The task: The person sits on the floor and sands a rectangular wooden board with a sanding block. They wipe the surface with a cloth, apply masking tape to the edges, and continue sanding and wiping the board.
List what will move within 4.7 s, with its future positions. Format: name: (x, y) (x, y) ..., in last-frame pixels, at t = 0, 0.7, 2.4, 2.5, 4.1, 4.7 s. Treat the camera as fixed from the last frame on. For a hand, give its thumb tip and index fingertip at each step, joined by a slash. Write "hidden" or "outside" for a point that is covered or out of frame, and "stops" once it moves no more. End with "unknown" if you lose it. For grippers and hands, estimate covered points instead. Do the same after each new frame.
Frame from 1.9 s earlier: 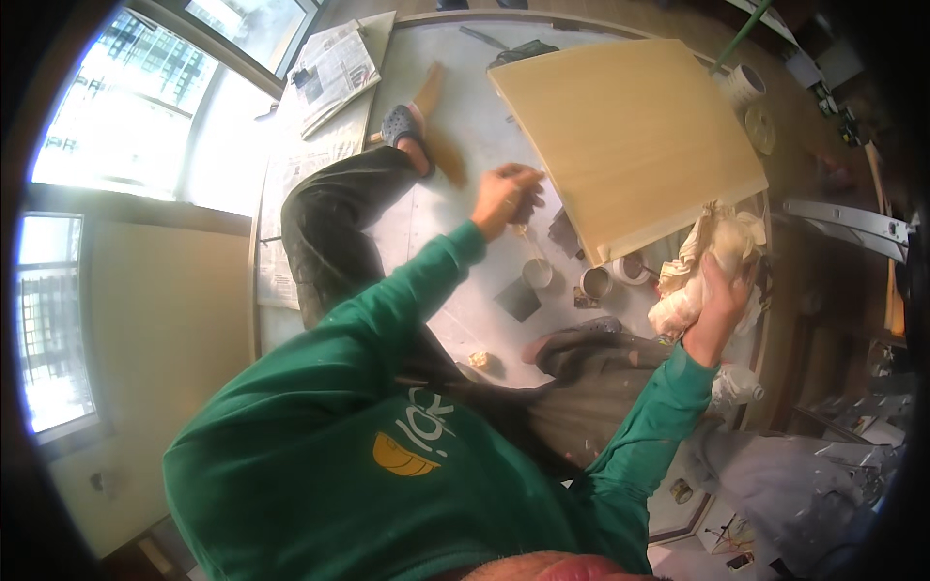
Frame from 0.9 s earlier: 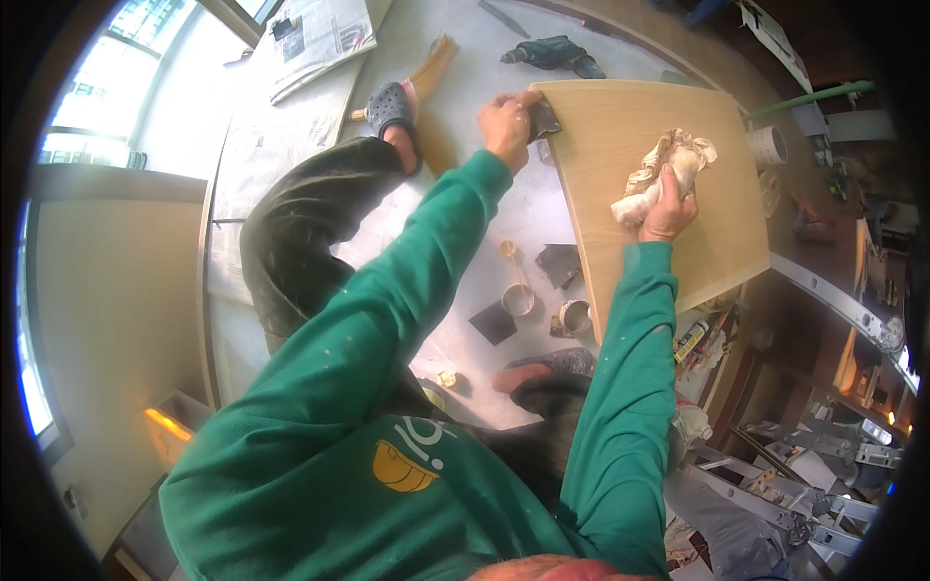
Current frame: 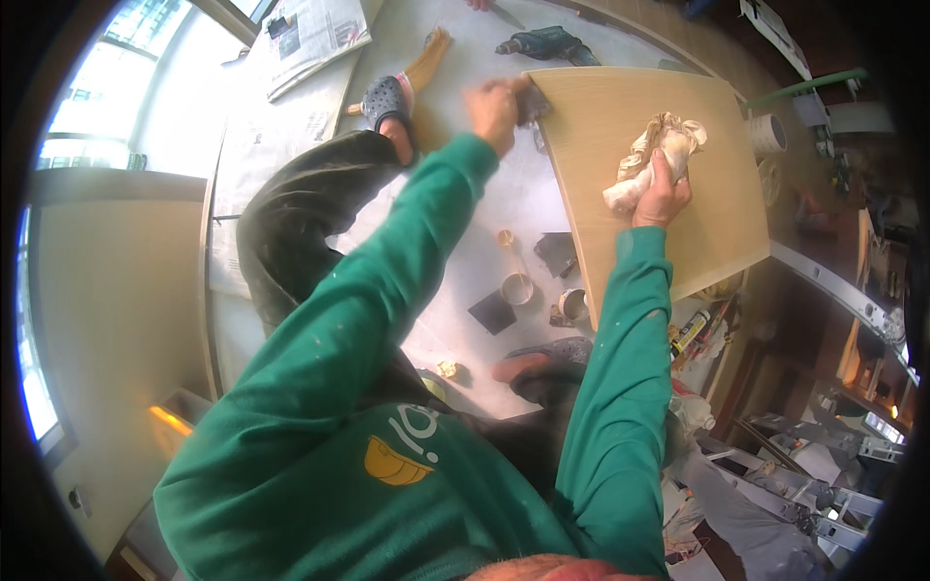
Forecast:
crumpled cream cloth: (654, 160) (652, 156) (470, 255) (430, 268) (416, 133) (435, 150)
dark sanding block: (532, 102) (533, 124) (410, 278) hidden hidden hidden
flat dark square sheet: (491, 312) (491, 312) (491, 312) (491, 312) (459, 329) hidden
left hand: (515, 85)/(527, 80) (535, 97)/(533, 103) (442, 239)/(446, 212) (451, 258)/(453, 232) (446, 115)/(446, 103) (448, 130)/(452, 112)
right hand: (659, 150)/(664, 144) (658, 146)/(665, 139) (515, 238)/(489, 223) (489, 254)/(444, 248) (463, 327)/(482, 327) (550, 388)/(557, 378)

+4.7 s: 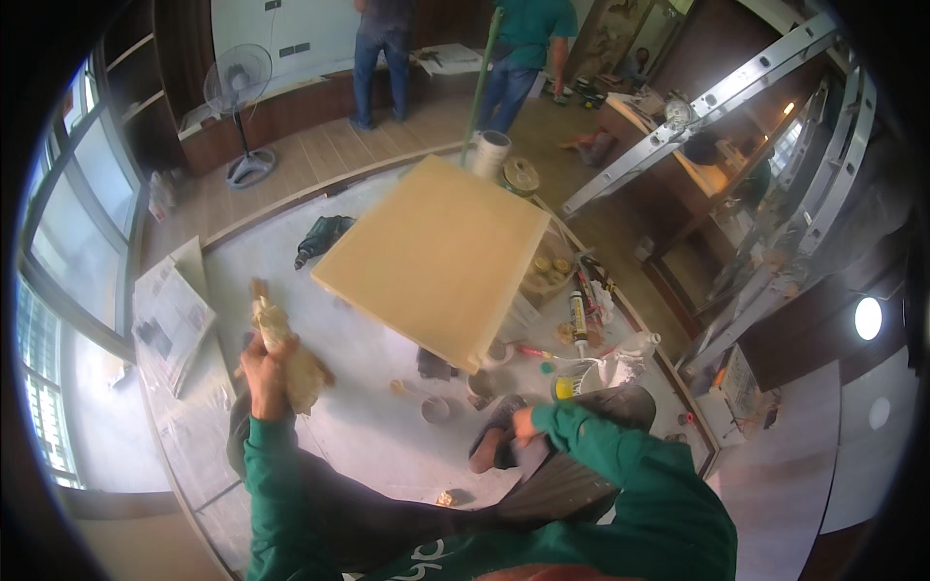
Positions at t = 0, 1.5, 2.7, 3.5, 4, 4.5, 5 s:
crumpled cream cloth: (288, 356) (270, 327) (358, 335) stops
flat dark square sheet: hidden (458, 314) (341, 252) stops
left hand: (285, 339)/(281, 328) (267, 308)/(271, 307) (351, 328)/(356, 320) stops
right hand: (518, 445)/(517, 436) (463, 294)/(455, 267) (332, 246)/(332, 220) (329, 246)/(328, 219) (332, 244)/(333, 216) (331, 245)/(329, 219) (331, 245)/(325, 217)

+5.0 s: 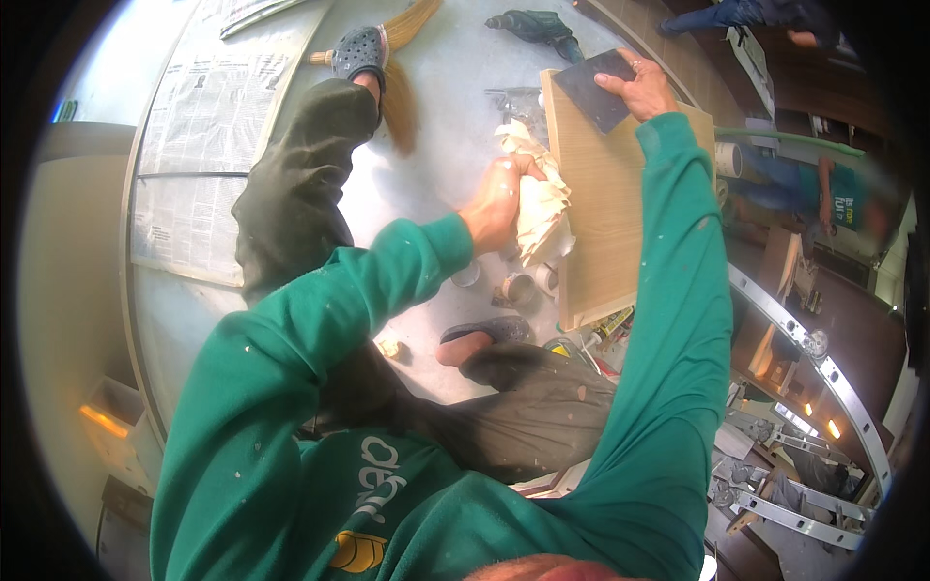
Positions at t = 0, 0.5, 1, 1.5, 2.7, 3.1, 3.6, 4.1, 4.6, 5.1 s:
crumpled cream cloth: (538, 192) (539, 193) (540, 193) (539, 193) (540, 193) (539, 193) (539, 194) (483, 114) (431, 121) (479, 149)
flat dark square sheet: (596, 90) (596, 89) (598, 91) (598, 92) (603, 97) (596, 99) (599, 109) (534, 238) (406, 311) (406, 311)
left hand: (537, 174)/(553, 179) (535, 173)/(551, 179) (539, 173)/(555, 178) (540, 172)/(556, 179) (538, 172)/(553, 178) (540, 171)/(554, 177) (538, 171)/(553, 179) (466, 84)/(477, 87) (412, 67)/(454, 59) (477, 106)/(494, 111)
right hand: (596, 79)/(613, 50) (594, 76)/(612, 51) (596, 76)/(616, 54) (595, 75)/(615, 53) (598, 80)/(609, 61) (594, 82)/(610, 62) (598, 91)/(613, 71) (546, 228)/(547, 204) (513, 145)/(560, 120) (531, 170)/(537, 139)

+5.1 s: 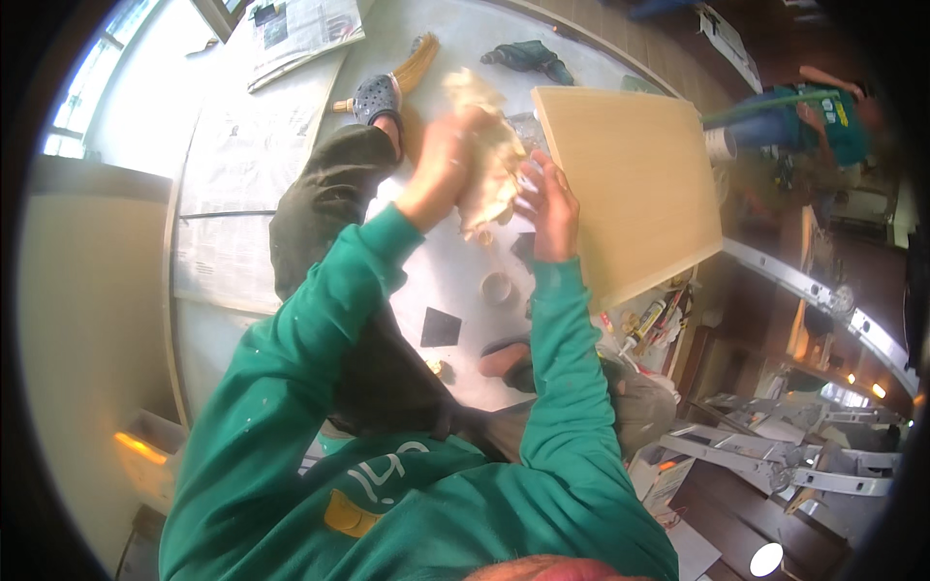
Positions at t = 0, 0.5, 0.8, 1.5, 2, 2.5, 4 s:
crumpled cream cloth: (487, 157) (595, 204) (665, 184) (646, 188) (647, 193) (646, 190) (626, 194)
dark sanding block: hidden (495, 189) (491, 172) (532, 148) (536, 145) (526, 105) (558, 262)
left hand: (479, 122)/(494, 126) (511, 150)/(507, 164) (492, 154)/(489, 146) (540, 121)/(532, 125) (539, 111)/(529, 114) (532, 90)/(523, 93) (575, 260)/(551, 254)
right hand: (531, 167)/(535, 145) (589, 198)/(590, 184) (660, 179)/(661, 171) (644, 186)/(653, 177) (644, 191)/(655, 182) (642, 189)/(652, 180) (640, 180)/(645, 170)

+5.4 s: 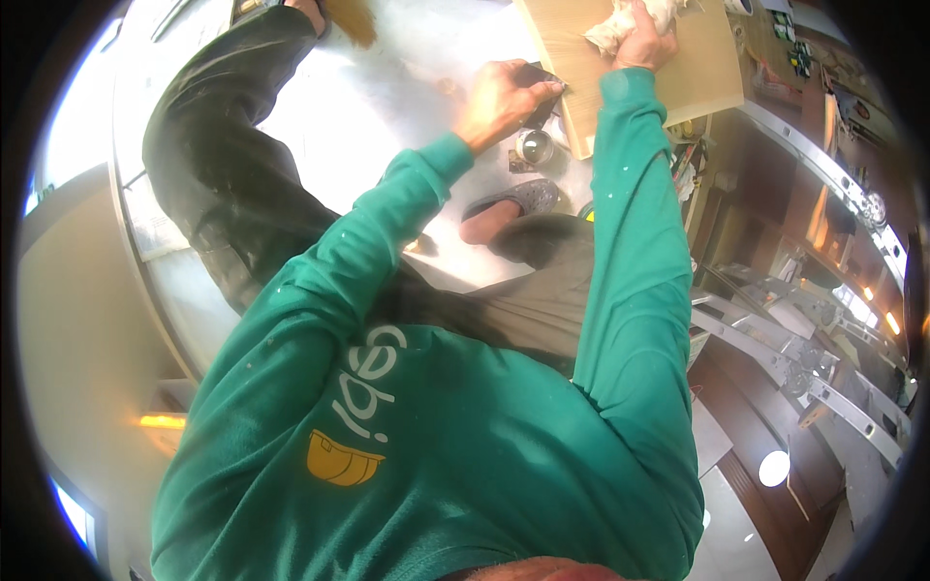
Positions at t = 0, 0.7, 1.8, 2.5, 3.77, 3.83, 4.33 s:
dark sanding block: (539, 94) (534, 88) (554, 131) (528, 58) (471, 35) (485, 24) outside
left hand: (565, 94)/(552, 90) (557, 82)/(545, 79) (571, 118)/(556, 114) (549, 43)/(538, 45) (495, 35)/(472, 25) (522, 26)/(490, 20) outside

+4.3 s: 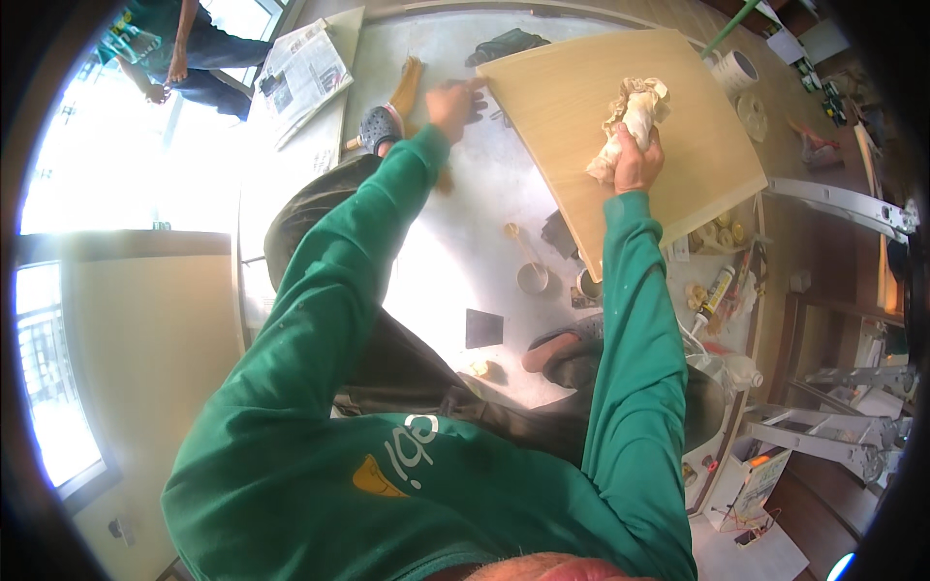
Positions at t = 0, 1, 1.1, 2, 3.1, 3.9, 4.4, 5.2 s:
crumpled cream cloth: (629, 123) (722, 112) (745, 136) (782, 382) (768, 368) (745, 350) (573, 390) (515, 394)
dark sanding block: (474, 102) (436, 260) (440, 258) (475, 262) (475, 262) (475, 262) (475, 262) hidden
masking tape roll: (533, 277) (533, 277) (533, 277) (533, 277) (533, 277) (525, 284) (521, 288) (530, 327)
left hand: (484, 79)/(479, 85) (451, 245)/(451, 243) (452, 246)/(452, 246) (514, 265)/(510, 262) (532, 243)/(527, 248) (521, 269)/(517, 268) (513, 275)/(508, 263) (513, 338)/(525, 292)
right hand: (621, 121)/(631, 114) (712, 135)/(710, 120) (744, 146)/(731, 127) (816, 390)/(813, 350) (818, 343)/(792, 340) (786, 345)/(781, 322) (574, 349)/(578, 324) (514, 361)/(516, 348)

